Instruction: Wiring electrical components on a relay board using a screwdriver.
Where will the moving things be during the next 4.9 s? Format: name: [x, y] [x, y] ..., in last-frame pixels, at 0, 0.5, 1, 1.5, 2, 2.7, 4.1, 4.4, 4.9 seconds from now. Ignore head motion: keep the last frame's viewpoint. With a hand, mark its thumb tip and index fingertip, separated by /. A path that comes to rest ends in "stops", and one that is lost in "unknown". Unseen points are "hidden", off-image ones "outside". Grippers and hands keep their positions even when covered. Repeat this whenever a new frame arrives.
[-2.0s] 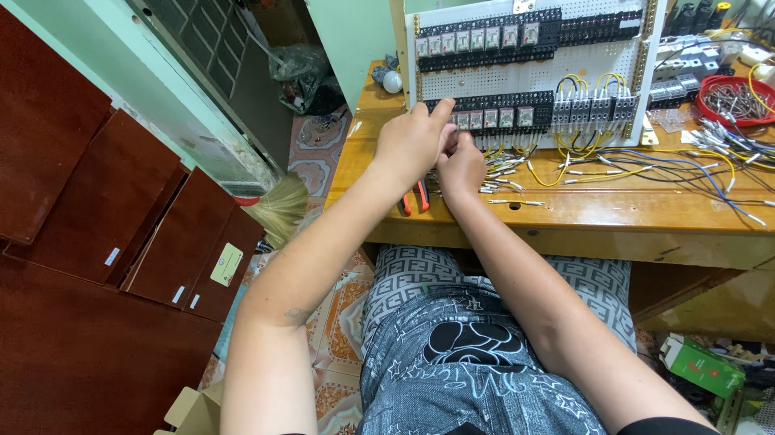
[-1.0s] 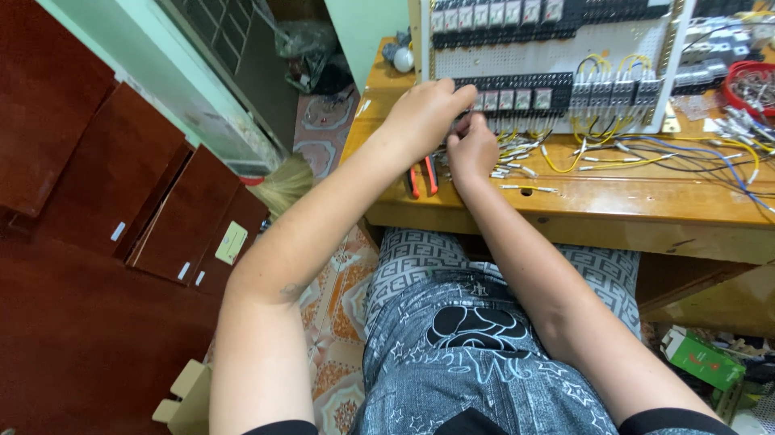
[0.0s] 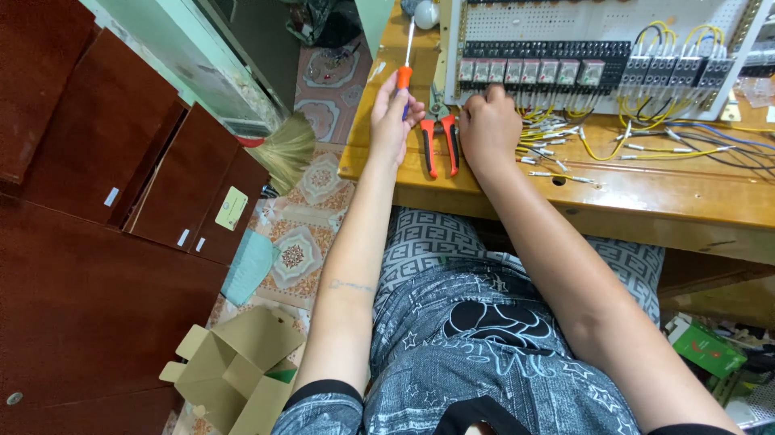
screwdriver with orange and blue handle: [404, 75] [416, 82] [418, 117] [426, 112] [430, 111] [431, 110] [463, 103] [460, 100] [459, 96]
left hand: [404, 91]/[397, 71] [415, 102]/[410, 81] [410, 128]/[407, 116] [416, 124]/[415, 111] [418, 122]/[420, 106] [423, 123]/[430, 106] [466, 98]/[458, 68] [461, 103]/[448, 76] [463, 108]/[449, 97]

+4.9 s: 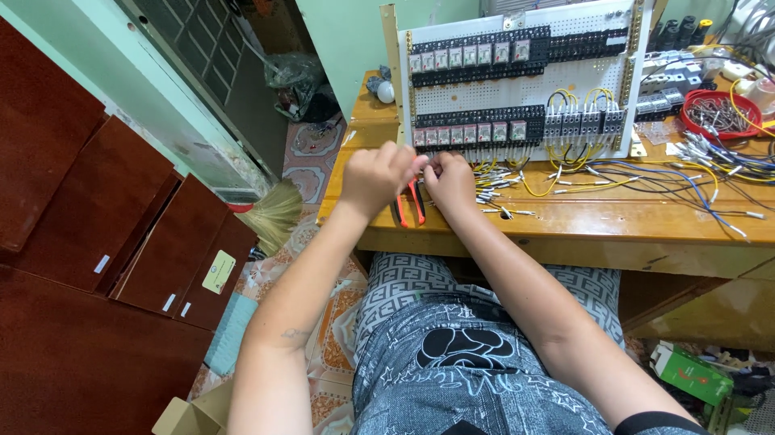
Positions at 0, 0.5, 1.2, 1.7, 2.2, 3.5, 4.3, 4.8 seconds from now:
screwdriver with orange and blue handle: [416, 153] [414, 150] [412, 150] [413, 150] [414, 152] [407, 152] [327, 121] [386, 115]
left hand: [421, 162]/[408, 154] [418, 154]/[411, 142] [403, 162]/[414, 135] [408, 153]/[412, 122] [430, 154]/[403, 125] [415, 157]/[402, 145] [324, 145]/[321, 127] [380, 133]/[385, 125]

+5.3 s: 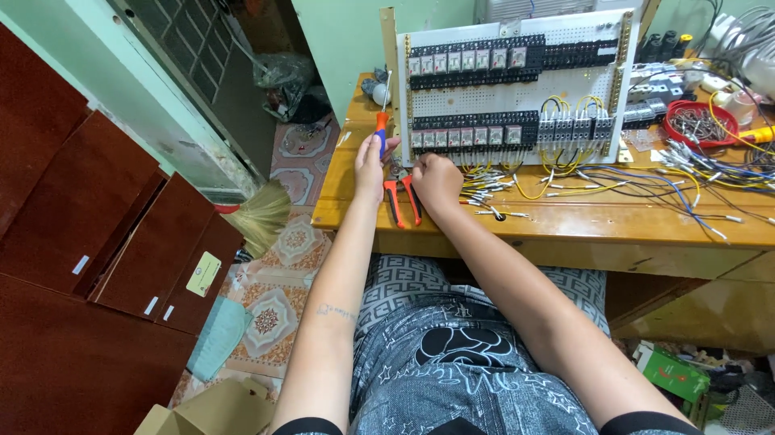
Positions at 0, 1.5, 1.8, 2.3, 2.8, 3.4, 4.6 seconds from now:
screwdriver with orange and blue handle: [381, 120] [383, 122] [384, 122] [384, 122] [384, 122] [360, 170] [402, 163]
left hand: [377, 134]/[381, 128] [378, 137]/[381, 132] [378, 138]/[385, 132] [377, 138]/[385, 133] [378, 139]/[384, 131] [347, 186]/[339, 183] [407, 174]/[395, 166]

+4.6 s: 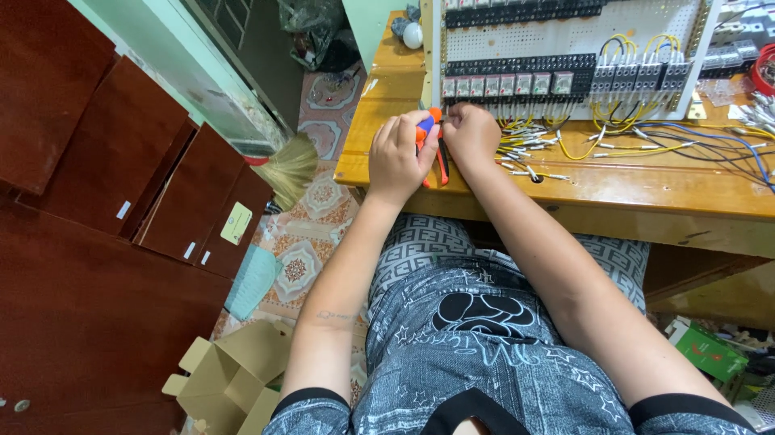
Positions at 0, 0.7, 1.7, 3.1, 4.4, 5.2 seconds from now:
screwdriver with orange and blue handle: [434, 116] [438, 107] [439, 106] [443, 101] [432, 110] [435, 108]
left hand: [438, 129]/[425, 119] [452, 113]/[428, 105] [426, 128]/[446, 94] [438, 112]/[454, 80] [437, 120]/[424, 104] [446, 103]/[446, 82]

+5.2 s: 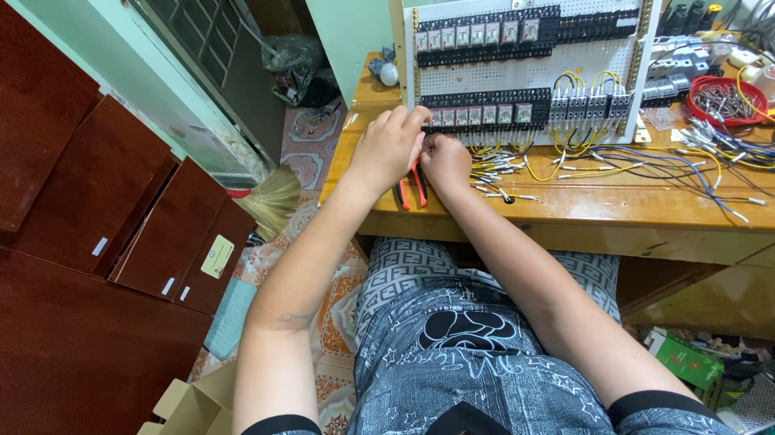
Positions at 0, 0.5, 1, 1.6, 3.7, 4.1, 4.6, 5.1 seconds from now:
screwdriver with orange and blue handle: [413, 138] [415, 137] [332, 121] [342, 133] [340, 142] stops
left hand: [424, 134]/[423, 115] [406, 127]/[400, 123] [303, 131]/[311, 129] [313, 140]/[322, 140] [308, 149]/[319, 148] stops
right hand: [425, 150]/[427, 150] [426, 150]/[428, 153] [418, 157]/[429, 159] [418, 154]/[430, 157] [692, 304]/[699, 296] [536, 223]/[553, 223] [493, 195]/[499, 185] [483, 171]/[486, 170]

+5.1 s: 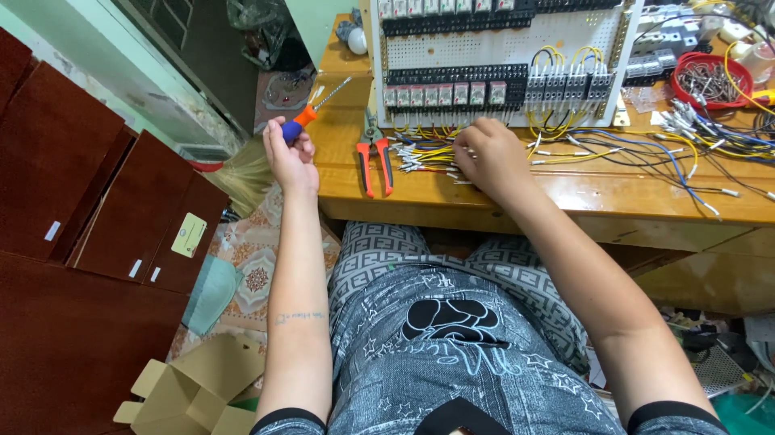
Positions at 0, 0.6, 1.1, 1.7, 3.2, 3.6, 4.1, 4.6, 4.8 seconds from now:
screwdriver with orange and blue handle: [306, 115] [345, 104] [495, 99] [511, 103] hidden [528, 105] hidden hidden hidden
short black wire with white ferrules: hidden [554, 9] hidden hidden [583, 41] [584, 34] stops
left hand: [269, 122]/[281, 120] [308, 105]/[313, 99] [478, 126]/[478, 100] [498, 127]/[512, 108] [547, 121]/[529, 104] [538, 119]/[541, 103] [529, 116]/[543, 98] [533, 119]/[524, 111] [523, 115]/[549, 94]
right hand: [457, 147]/[461, 147] [549, 20]/[554, 9] [559, 27]/[552, 28] [564, 58]/[568, 57] [567, 48]/[577, 49] stops

